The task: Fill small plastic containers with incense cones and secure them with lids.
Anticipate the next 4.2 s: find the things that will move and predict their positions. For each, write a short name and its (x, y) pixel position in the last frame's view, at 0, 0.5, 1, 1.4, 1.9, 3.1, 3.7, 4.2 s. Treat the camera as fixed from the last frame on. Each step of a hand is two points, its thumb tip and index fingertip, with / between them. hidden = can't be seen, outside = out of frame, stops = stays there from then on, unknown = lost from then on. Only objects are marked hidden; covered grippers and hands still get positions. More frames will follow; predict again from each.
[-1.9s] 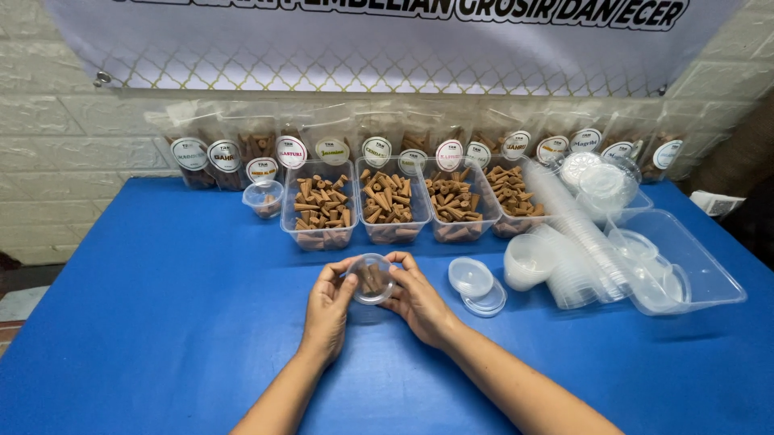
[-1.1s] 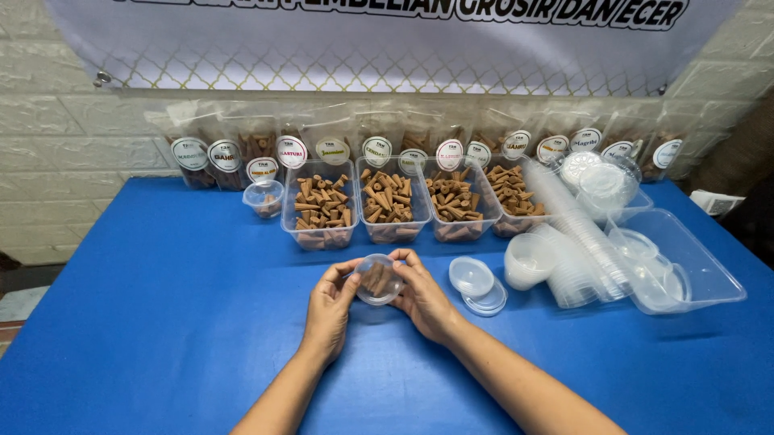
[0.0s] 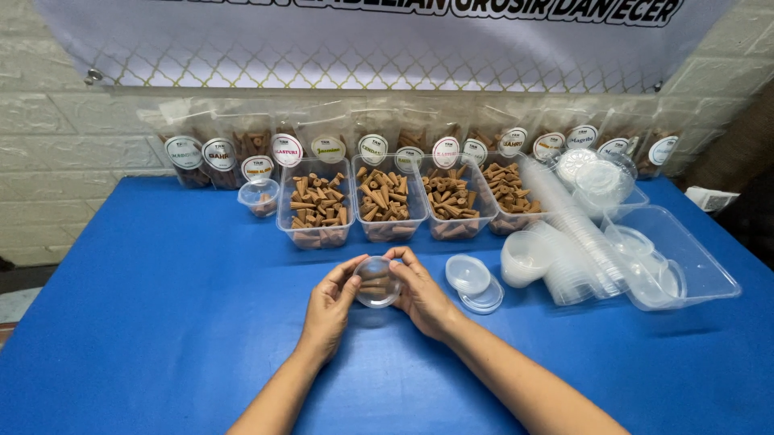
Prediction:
left hand: (362, 275)/(367, 254) (362, 276)/(360, 252) (362, 277)/(369, 254) (358, 277)/(359, 261) (357, 277)/(365, 263) (372, 291)/(369, 253) (367, 287)/(365, 251) (378, 294)/(375, 254)
right hand: (390, 260)/(385, 256) (390, 259)/(385, 254) (386, 266)/(386, 264) (389, 265)/(392, 262) (383, 270)/(382, 264) (393, 264)/(390, 255) (388, 266)/(376, 253) (382, 279)/(380, 253)

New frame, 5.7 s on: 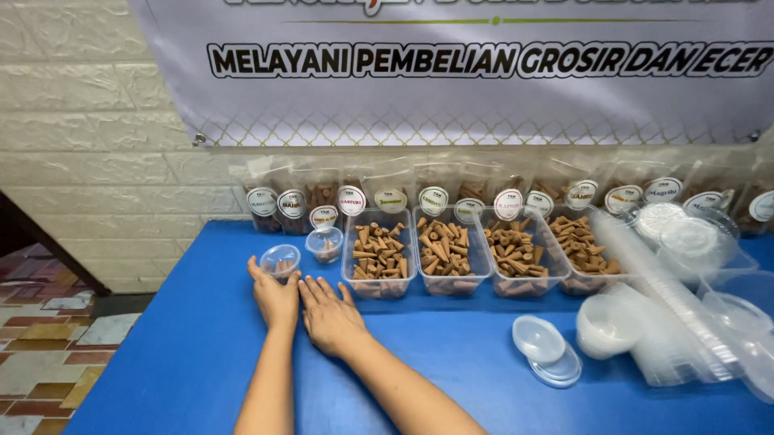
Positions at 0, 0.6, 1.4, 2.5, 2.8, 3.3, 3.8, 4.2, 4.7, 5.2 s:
lidded clear cup of incense cones: (281, 263) (280, 259) (282, 255) (292, 246) stops
small clear plastic cup: (606, 324) (606, 324) (606, 324) (606, 324) (606, 324) (606, 324) (606, 324) (606, 324) (610, 311) (614, 299)
left hand: (298, 273)/(255, 258) (299, 272)/(255, 248) (296, 272)/(259, 247) (295, 284)/(240, 259) (312, 304)/(277, 296) (429, 342)/(405, 314) (440, 345)/(432, 310) (444, 344)/(435, 309) stops
right hand: (305, 314)/(300, 283) (297, 312)/(301, 281) (295, 313)/(301, 284) (301, 323)/(304, 293) (337, 349)/(337, 314) (446, 370)/(433, 333) (450, 372)/(442, 336) (470, 354)/(457, 340) (581, 328)/(572, 297) (590, 320)/(576, 276)

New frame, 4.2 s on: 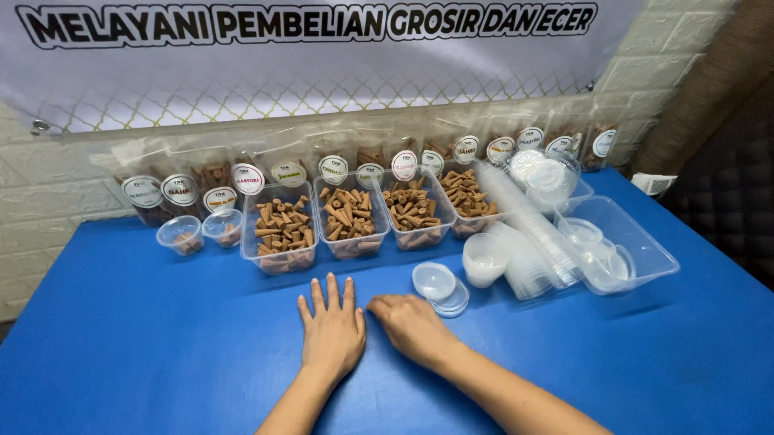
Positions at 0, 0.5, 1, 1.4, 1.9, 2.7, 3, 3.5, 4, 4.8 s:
small clear plastic cup: (484, 259) (484, 249) (484, 239) (485, 232) (370, 287) (287, 295) (287, 295) (284, 293) (277, 291) (285, 293)
left hand: (360, 310)/(348, 279) (361, 308)/(348, 278) (362, 308)/(348, 277) (362, 308)/(347, 276) (373, 319)/(350, 271) (311, 292)/(269, 281) (311, 299)/(271, 281) (311, 293)/(272, 277) (307, 290)/(271, 275) (317, 296)/(273, 274)
right hand: (382, 315)/(370, 304) (478, 271)/(469, 245) (485, 264)/(471, 226) (477, 243)/(458, 196) (372, 309)/(358, 293) (365, 326)/(351, 307) (368, 321)/(353, 313) (269, 258)/(272, 251) (254, 258)/(276, 267) (299, 279)/(294, 275)

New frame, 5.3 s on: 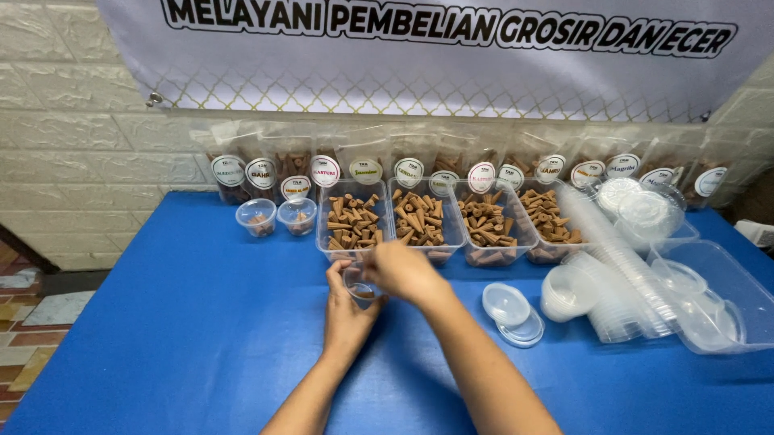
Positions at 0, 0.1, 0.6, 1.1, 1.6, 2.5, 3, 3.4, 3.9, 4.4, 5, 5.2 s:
brown incense cone: hidden hidden hidden hidden (368, 230) (361, 284) stops
brown incense cone: hidden hidden hidden hidden hidden hidden hidden hidden (364, 242) (358, 265) (356, 273) (356, 276)
right hand: (373, 271)/(370, 275) (374, 243)/(375, 247) (357, 235)/(369, 237) (352, 244)/(368, 249) (366, 238)/(367, 234) (370, 245)/(366, 244) (348, 243)/(361, 260) (348, 243)/(366, 263) (361, 241)/(366, 248) (368, 266)/(362, 263) (366, 273)/(354, 275) (365, 275)/(350, 273)

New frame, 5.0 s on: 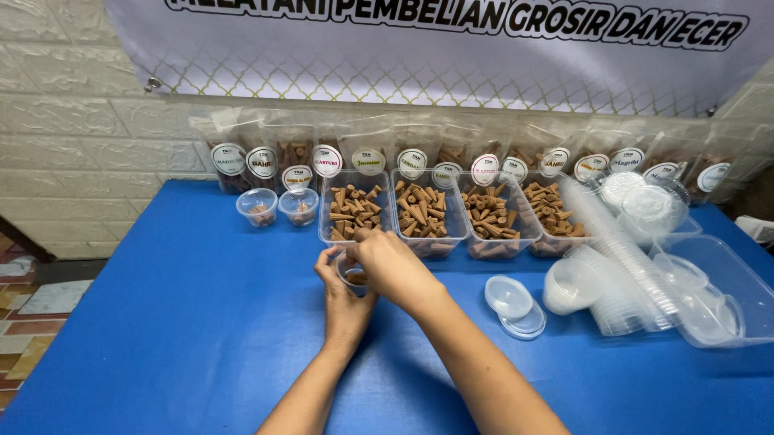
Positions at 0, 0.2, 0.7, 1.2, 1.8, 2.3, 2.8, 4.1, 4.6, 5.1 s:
small clear plastic cup: (356, 272) (354, 272) (357, 270) (357, 269) (359, 272) (359, 267) (354, 269) (369, 273) (424, 291) (426, 287)
brown incense cone: hidden hidden hidden hidden hidden (370, 226) (358, 262) hidden hidden hidden
left hand: (383, 283)/(338, 251) (384, 283)/(339, 251) (386, 283)/(335, 250) (383, 286)/(332, 250) (386, 287)/(335, 248) (385, 284)/(331, 247) (381, 280)/(334, 251) (398, 285)/(354, 249) (443, 316)/(404, 265) (439, 307)/(408, 266)
right hand: (366, 264)/(353, 265) (365, 266)/(349, 264) (376, 220)/(369, 220) (351, 233)/(368, 247) (349, 237)/(367, 246) (369, 241)/(373, 229) (362, 273)/(363, 267) (367, 232)/(369, 229) (484, 289)/(497, 276) (501, 287)/(499, 278)

